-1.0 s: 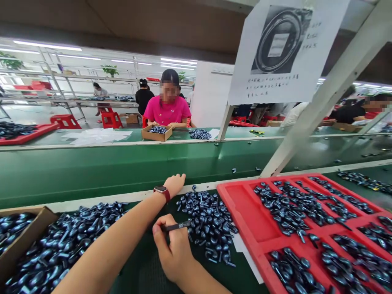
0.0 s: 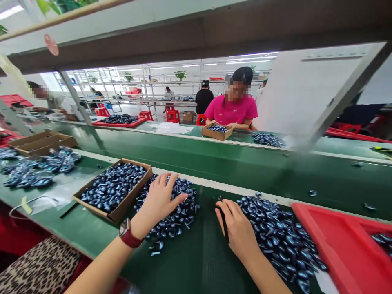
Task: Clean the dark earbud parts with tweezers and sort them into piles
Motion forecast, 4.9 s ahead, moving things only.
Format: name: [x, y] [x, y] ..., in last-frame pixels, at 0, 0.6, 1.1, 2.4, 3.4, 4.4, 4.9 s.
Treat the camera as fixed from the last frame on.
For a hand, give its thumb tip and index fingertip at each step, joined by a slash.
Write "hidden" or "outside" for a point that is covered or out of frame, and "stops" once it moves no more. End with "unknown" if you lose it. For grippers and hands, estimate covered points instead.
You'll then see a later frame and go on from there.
black tweezers: [224, 220] [224, 222] [226, 221] [233, 219] stops
small handful of dark blue earbud shells: hidden [166, 191] [139, 166] hidden hidden hidden hidden
left hand: [189, 193]/[185, 176] [174, 193]/[173, 188] [147, 169]/[145, 165] [175, 199]/[171, 180] [146, 165]/[142, 161] [144, 168]/[144, 160] [190, 188]/[188, 179]

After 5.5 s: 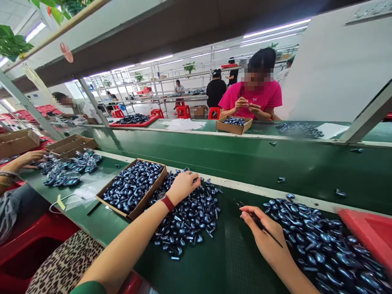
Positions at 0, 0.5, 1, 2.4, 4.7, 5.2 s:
left hand: [199, 181]/[197, 177] [141, 186]/[138, 185] [137, 190]/[139, 177] [187, 173]/[184, 165] [123, 183]/[122, 174] [168, 205]/[169, 185]

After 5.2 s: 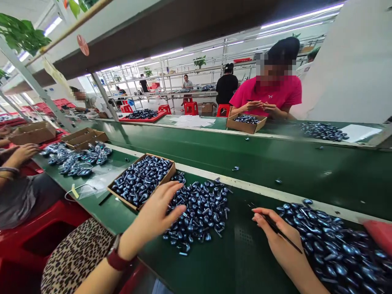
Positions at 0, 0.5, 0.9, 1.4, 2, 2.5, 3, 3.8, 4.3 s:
small handful of dark blue earbud shells: hidden hidden [221, 194] [216, 177] [149, 159] hidden hidden hidden hidden
left hand: [178, 201]/[178, 181] [237, 196]/[234, 184] [229, 197]/[227, 188] [220, 181]/[218, 176] [154, 159]/[153, 153] [188, 164]/[189, 154] [243, 171]/[240, 165] [386, 216]/[381, 204] [340, 209]/[342, 204]

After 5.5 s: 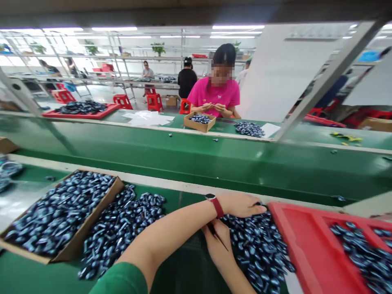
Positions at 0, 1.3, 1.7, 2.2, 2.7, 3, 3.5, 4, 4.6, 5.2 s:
black tweezers: [216, 235] [159, 198] [160, 193] hidden hidden hidden hidden hidden [138, 256] [157, 227]
large handful of dark blue earbud shells: hidden [149, 201] [150, 194] [129, 185] [66, 191] hidden hidden hidden hidden hidden
left hand: [261, 214]/[263, 207] [148, 199]/[148, 190] [154, 192]/[153, 188] [125, 177]/[125, 175] [72, 191]/[71, 184] [78, 247]/[71, 222] [134, 254]/[128, 225] [131, 238]/[123, 211] [140, 194]/[140, 185] [151, 202]/[155, 192]
right hand: [200, 218]/[198, 216] [149, 190]/[152, 186] [151, 186]/[152, 183] [127, 170]/[128, 167] [55, 180]/[61, 172] [91, 184]/[90, 174] [141, 226]/[148, 209] [133, 203]/[136, 193] [134, 242]/[144, 221] [144, 216]/[150, 205]

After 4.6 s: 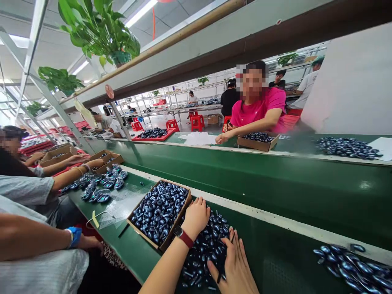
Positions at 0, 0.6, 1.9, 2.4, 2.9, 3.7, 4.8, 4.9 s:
black tweezers: [219, 275] [240, 249] [296, 239] [311, 242] [307, 238] [306, 237] [359, 284] [353, 282]
left hand: [210, 210]/[209, 201] [226, 221]/[228, 211] outside outside [281, 266]/[272, 242] [279, 265]/[272, 244] [366, 235]/[367, 227] [360, 231]/[357, 223]
right hand: [211, 258]/[220, 239] [225, 233]/[227, 223] [286, 226]/[280, 228] [286, 226]/[280, 230] [282, 224]/[277, 229] [282, 225]/[277, 231] [350, 270]/[328, 272] [344, 268]/[326, 270]

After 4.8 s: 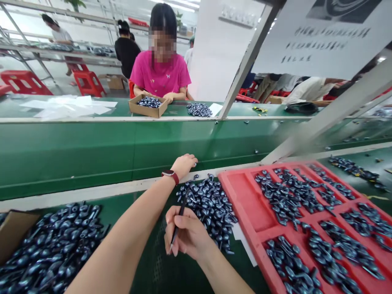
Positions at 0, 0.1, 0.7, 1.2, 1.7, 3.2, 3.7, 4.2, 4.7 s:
black tweezers: [179, 219] [177, 220] [161, 248] [163, 260] [164, 252] hidden hidden [167, 194] [167, 194]
dark blue earbud shell: hidden hidden [120, 269] [110, 284] [113, 279] [104, 286] [106, 288] hidden hidden
left hand: [200, 167]/[201, 161] [197, 166]/[197, 161] [118, 270]/[126, 258] [110, 283]/[119, 271] [115, 276]/[119, 269] [107, 283]/[109, 280] [111, 288]/[104, 286] unknown
right hand: [175, 214]/[166, 222] [173, 213]/[165, 220] [157, 243]/[146, 248] [149, 255]/[137, 260] [147, 253]/[138, 258] unknown

